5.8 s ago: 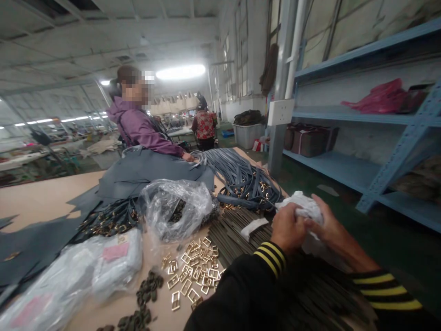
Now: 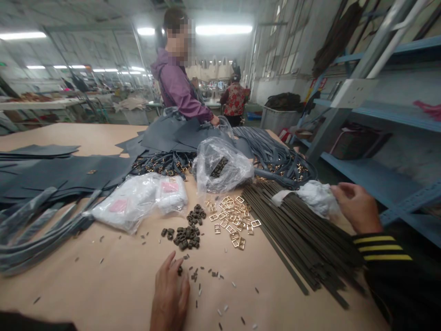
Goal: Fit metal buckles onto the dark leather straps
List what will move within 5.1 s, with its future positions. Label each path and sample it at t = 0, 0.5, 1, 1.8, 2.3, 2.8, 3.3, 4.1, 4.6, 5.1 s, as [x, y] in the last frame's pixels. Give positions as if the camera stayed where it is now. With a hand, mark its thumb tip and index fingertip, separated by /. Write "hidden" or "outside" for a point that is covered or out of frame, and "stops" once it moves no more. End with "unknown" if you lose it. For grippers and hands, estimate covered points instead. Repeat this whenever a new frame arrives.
dark leather strap: hidden hidden [221, 287] outside outside outside outside outside outside outside
left hand: [185, 276]/[184, 260] [194, 275]/[196, 260] [217, 280]/[221, 269] [200, 329]/outside [150, 320]/outside outside outside outside [196, 317]/[202, 323] outside
right hand: [325, 189]/[329, 186] [271, 238]/[269, 239] [262, 325]/[265, 329] outside outside outside outside outside outside outside

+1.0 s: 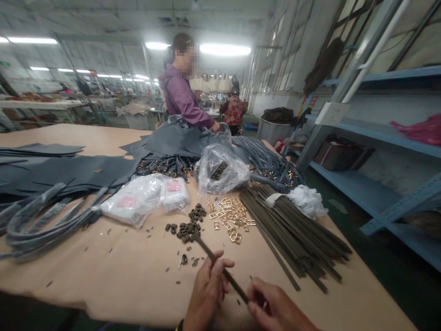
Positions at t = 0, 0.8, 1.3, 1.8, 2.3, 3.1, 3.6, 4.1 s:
dark leather strap: [222, 268] [215, 324] [205, 318] outside outside [225, 309] [216, 313] [213, 324]
left hand: [220, 260]/[221, 256] [204, 300]/[206, 320] [162, 291]/[159, 313] [187, 305]/outside [208, 308]/[208, 326] outside [201, 290]/[205, 298] [200, 307]/[204, 308]
right hand: [256, 298]/[258, 302] outside outside outside/[212, 326] [208, 330]/outside [216, 302]/[218, 313] [210, 312]/[213, 328] [216, 324]/outside

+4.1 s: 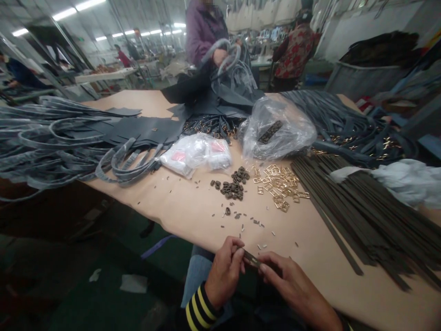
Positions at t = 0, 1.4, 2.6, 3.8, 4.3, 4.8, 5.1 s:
dark leather strap: [255, 263] [257, 237] [282, 224] [293, 239] [285, 248] [282, 257] [285, 254]
gold metal buckle: hidden hidden hidden [277, 246] [271, 250] [273, 264] [270, 265]
left hand: [243, 247]/[246, 249] [247, 230]/[248, 227] [264, 193]/[266, 194] [284, 241]/[274, 242] [279, 254]/[269, 256] [279, 260]/[271, 264] [270, 254]/[264, 263]
right hand: [258, 264]/[253, 269] [257, 238]/[261, 249] [285, 223]/[282, 237] [279, 242]/[277, 252] [274, 252]/[274, 262] [270, 261]/[276, 273] [277, 256]/[275, 263]

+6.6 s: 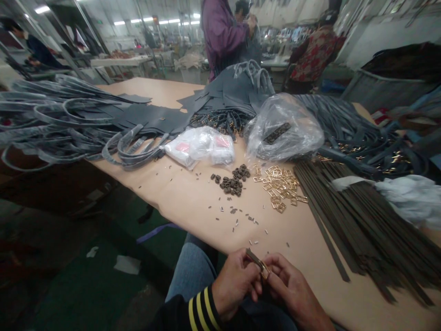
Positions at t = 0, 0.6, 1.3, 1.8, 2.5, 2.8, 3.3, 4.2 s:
dark leather strap: [258, 261] [256, 264] [256, 263] [259, 275] [253, 283] [255, 279] [257, 278] [256, 282]
gold metal buckle: [265, 268] [262, 269] [260, 270] [261, 277] [255, 283] [256, 279] [259, 277] [255, 279]
left hand: [266, 266]/[263, 267] [262, 258]/[254, 261] [258, 261]/[259, 269] [260, 272]/[261, 277] [255, 284]/[251, 279] [256, 278]/[250, 274] [257, 280]/[256, 280] [254, 270]/[251, 269]
right hand: [261, 267]/[262, 272] [259, 266]/[262, 276] [255, 267]/[258, 271] [257, 274]/[260, 278] [252, 278]/[254, 284] [257, 275]/[255, 278] [258, 278]/[261, 282] [257, 283]/[264, 289]

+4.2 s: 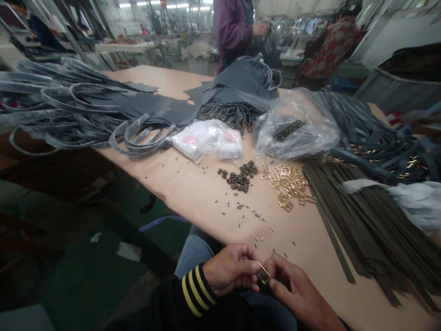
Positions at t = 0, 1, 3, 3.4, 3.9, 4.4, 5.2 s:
dark leather strap: [265, 278] [256, 221] hidden [292, 216] [292, 214] [283, 217] [284, 236]
gold metal buckle: [264, 274] [230, 215] hidden [277, 239] [281, 237] [268, 236] hidden
small dark keeper loop: hidden hidden hidden [283, 223] [285, 220] [276, 223] [278, 237]
left hand: [264, 266]/[259, 264] [239, 221]/[238, 229] unknown
right hand: [265, 278]/[272, 284] [252, 209]/[250, 213] unknown

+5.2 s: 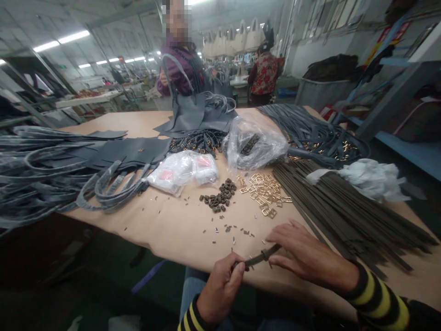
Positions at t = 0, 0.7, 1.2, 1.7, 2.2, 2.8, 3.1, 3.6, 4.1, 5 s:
dark leather strap: [270, 252] [261, 270] [269, 247] [275, 228] [276, 234] stops
dark leather strap: hidden hidden hidden hidden hidden [260, 254] [256, 267] [246, 269] [243, 260] [247, 277]
small dark keeper loop: [265, 255] [257, 270] [250, 246] [245, 229] stops
left hand: [244, 262]/[246, 276] [252, 271]/[254, 283] [248, 241]/[247, 249] [238, 229]/[240, 232] [232, 234]/[233, 225] [227, 223]/[234, 229] [247, 246]/[251, 260] [224, 240]/[224, 253] [194, 254]/[195, 265] [243, 258]/[243, 279]
right hand: [272, 259]/[267, 246] [258, 268]/[267, 283] [252, 246]/[252, 256] [306, 212]/[304, 213] [311, 210]/[308, 212] [286, 271]/[291, 282] [259, 276]/[260, 281] [264, 290]/[266, 293] [304, 264]/[302, 272] [250, 282]/[249, 287]

